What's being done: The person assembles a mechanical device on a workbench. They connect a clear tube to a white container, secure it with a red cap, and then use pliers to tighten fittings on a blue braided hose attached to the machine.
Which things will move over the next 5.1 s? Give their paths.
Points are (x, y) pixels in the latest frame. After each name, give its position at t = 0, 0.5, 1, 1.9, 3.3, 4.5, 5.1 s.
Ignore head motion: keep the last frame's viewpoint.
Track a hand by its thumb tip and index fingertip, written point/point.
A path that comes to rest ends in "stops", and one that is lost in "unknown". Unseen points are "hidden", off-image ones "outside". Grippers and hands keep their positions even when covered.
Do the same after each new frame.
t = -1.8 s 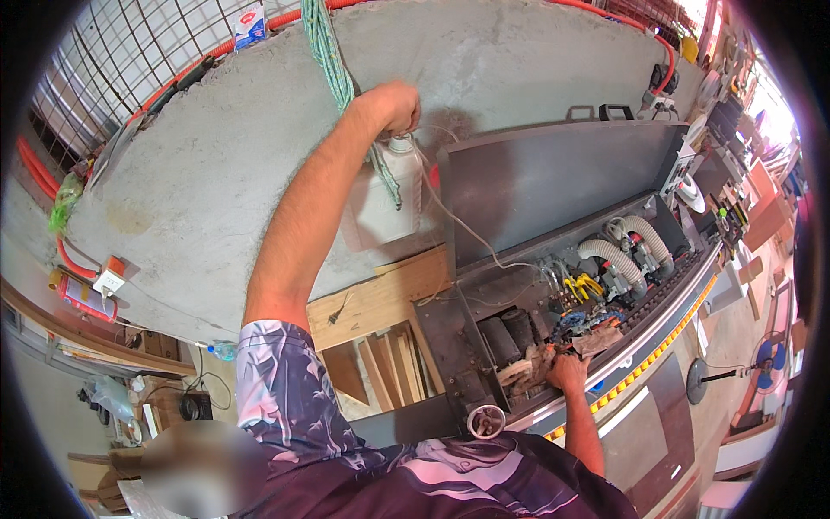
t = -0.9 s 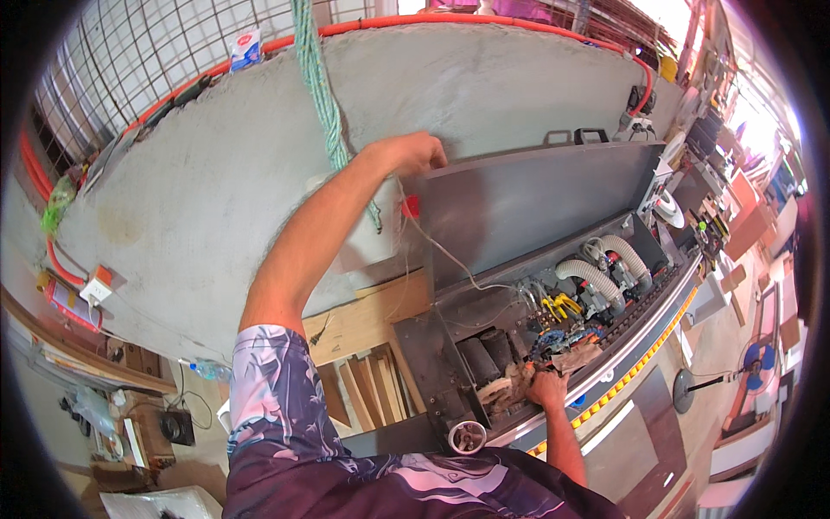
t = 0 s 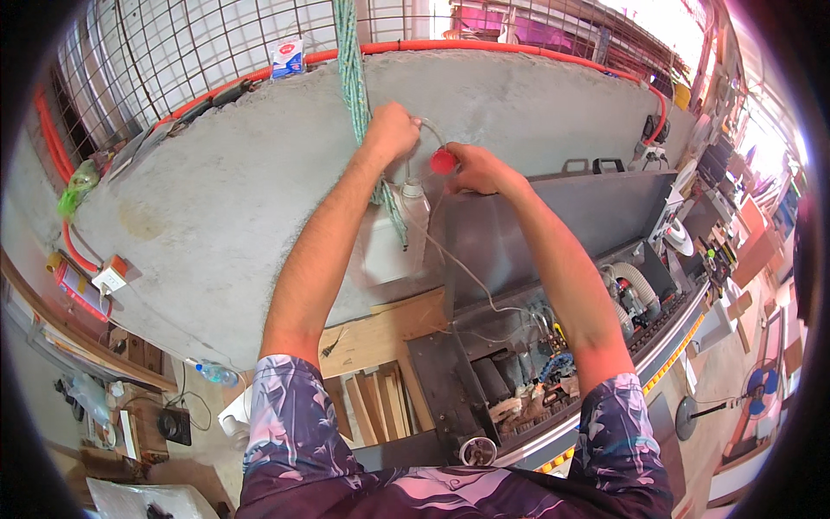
red cap: (444, 161) (463, 133) (416, 131) (414, 142) (417, 175) (407, 176) (407, 176)
clear plastic tube: (431, 130) (439, 135) (404, 140) (443, 200) (424, 227) (443, 270) (443, 270)
left hand: (418, 122)/(408, 130) (411, 165)/(414, 157) (400, 156)/(405, 134) (418, 158)/(399, 120) (408, 182)/(411, 166) (337, 437)/(330, 431) (353, 480)/(340, 471)
right hand: (450, 177)/(445, 154) (463, 147)/(460, 123) (428, 144)/(417, 122) (439, 145)/(401, 132) (437, 173)/(428, 160) (527, 408)/(531, 403) (521, 399)/(525, 393)

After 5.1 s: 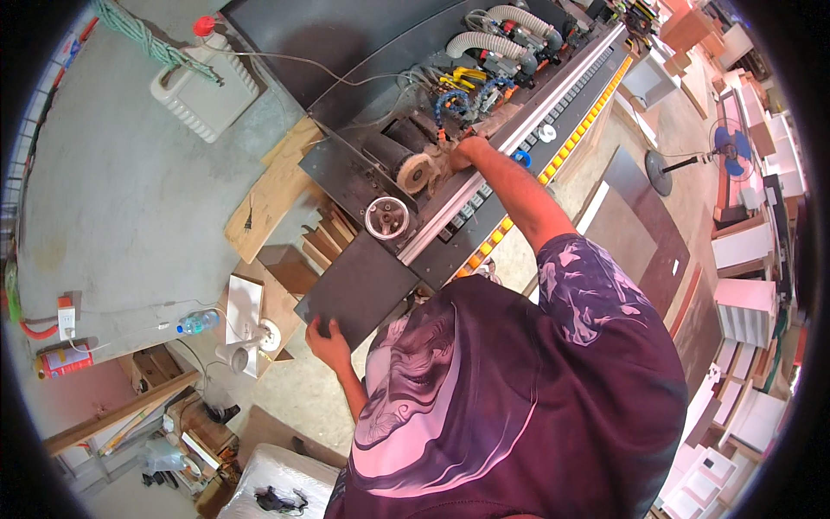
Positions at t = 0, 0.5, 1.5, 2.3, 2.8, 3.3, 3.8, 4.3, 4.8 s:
left hand: (331, 323)/(316, 321) (343, 330)/(335, 330) (454, 152)/(445, 158) (465, 152)/(462, 158) (456, 159)/(454, 164) (433, 128)/(426, 132) (433, 108)/(420, 117) stops
right hand: (455, 165)/(458, 159) (462, 163)/(465, 160) (449, 80)/(445, 80) (444, 90)/(451, 89) (436, 98)/(436, 95) (454, 78)/(458, 81) (465, 74)/(464, 77) stops

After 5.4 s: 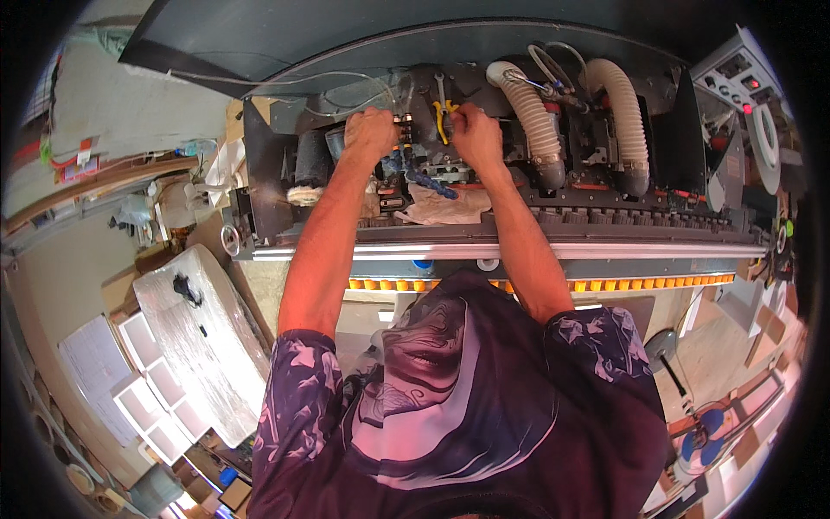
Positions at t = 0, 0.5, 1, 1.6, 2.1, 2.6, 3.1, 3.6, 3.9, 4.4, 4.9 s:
yellow and black handled pliers: (454, 110) (468, 103) (481, 97) (476, 120) (488, 151) (515, 172) (505, 175) (510, 170) (507, 171) (510, 168) (503, 154)
beige rag: (445, 206) (445, 206) (445, 206) (445, 206) (450, 196) (432, 206) (449, 204) (341, 209) (421, 196) stops
left hand: (398, 131)/(383, 125) (354, 133)/(352, 132) (338, 272)/(341, 267) (346, 267)/(346, 261) (475, 229)/(465, 202) (400, 207)/(406, 203) (432, 210)/(433, 207) (322, 211)/(324, 207) (402, 195)/(395, 192) (456, 210)/(446, 207) (462, 217)/(460, 209)
right hand: (454, 117)/(458, 116) (448, 134)/(461, 108) (475, 107)/(496, 104) (466, 132)/(476, 132) (482, 166)/(490, 170) (506, 189)/(519, 195) (498, 192)/(511, 193) (501, 186)/(515, 191) (500, 188)/(514, 191) (501, 186)/(512, 178) (499, 170)/(510, 175)

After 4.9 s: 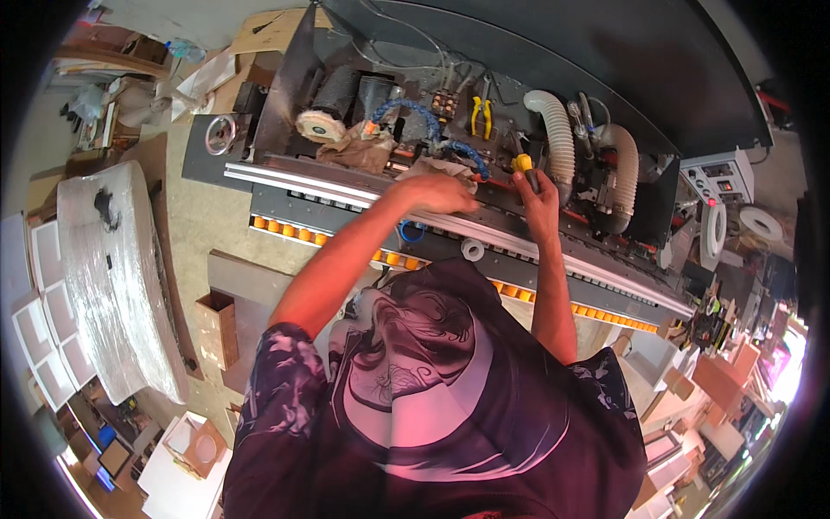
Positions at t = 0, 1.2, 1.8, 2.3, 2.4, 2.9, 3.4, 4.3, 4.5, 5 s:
yellow and black handled pliers: (524, 165) (519, 135) (500, 116) (505, 124) (508, 125) (511, 131) (505, 135) stops
left hand: (472, 203)/(462, 197) (401, 177)/(400, 168) (406, 177)/(402, 176) (402, 177)/(401, 174) (402, 177)/(402, 173) (401, 176)/(401, 172) (401, 178)/(400, 175) (393, 158)/(385, 147) stops
right hand: (518, 176)/(520, 184) (529, 136)/(513, 137) (500, 130)/(517, 136) (504, 136)/(519, 148) (505, 138)/(518, 150) (503, 141)/(518, 138) (506, 144)/(512, 133) (497, 189)/(496, 182) (494, 194)/(493, 187) (492, 195)/(491, 187)

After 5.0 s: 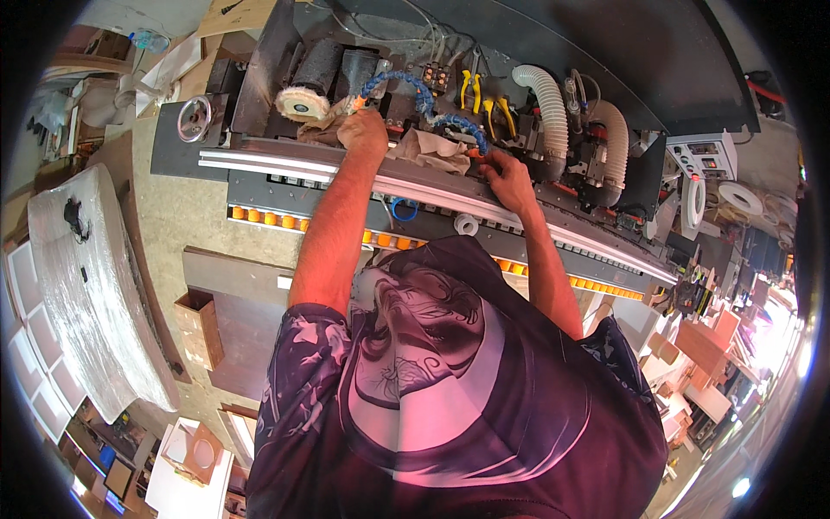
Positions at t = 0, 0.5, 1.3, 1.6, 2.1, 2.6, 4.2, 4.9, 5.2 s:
right hand: (484, 168)/(481, 160) (475, 156)/(477, 152) (481, 154)/(482, 148) (493, 163)/(489, 148) (488, 164)/(491, 148) (482, 164)/(485, 148) (489, 174)/(491, 159) (479, 151)/(483, 146) (478, 153)/(484, 148)

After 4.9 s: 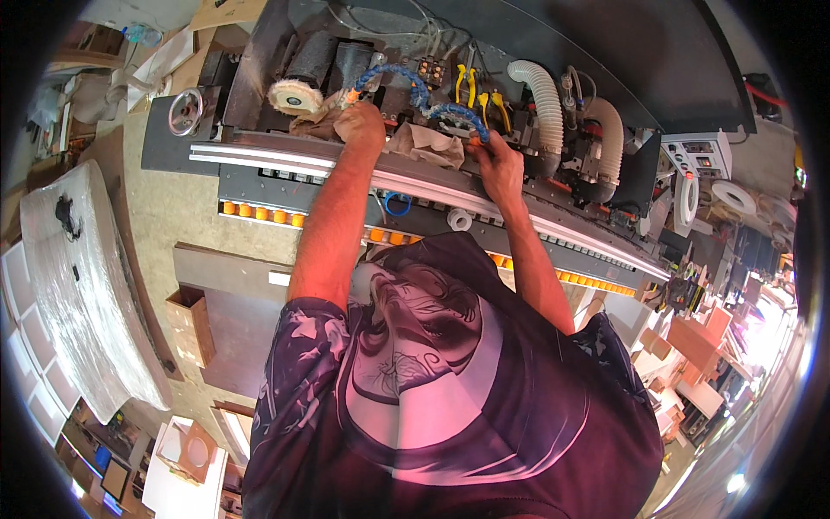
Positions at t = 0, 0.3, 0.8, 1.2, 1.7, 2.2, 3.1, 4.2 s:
right hand: (473, 146)/(477, 141) (473, 148)/(478, 143) (471, 155)/(478, 143) (469, 151)/(476, 143) (488, 155)/(485, 133) (494, 147)/(489, 134) (480, 133)/(484, 124) (500, 125)/(494, 118)

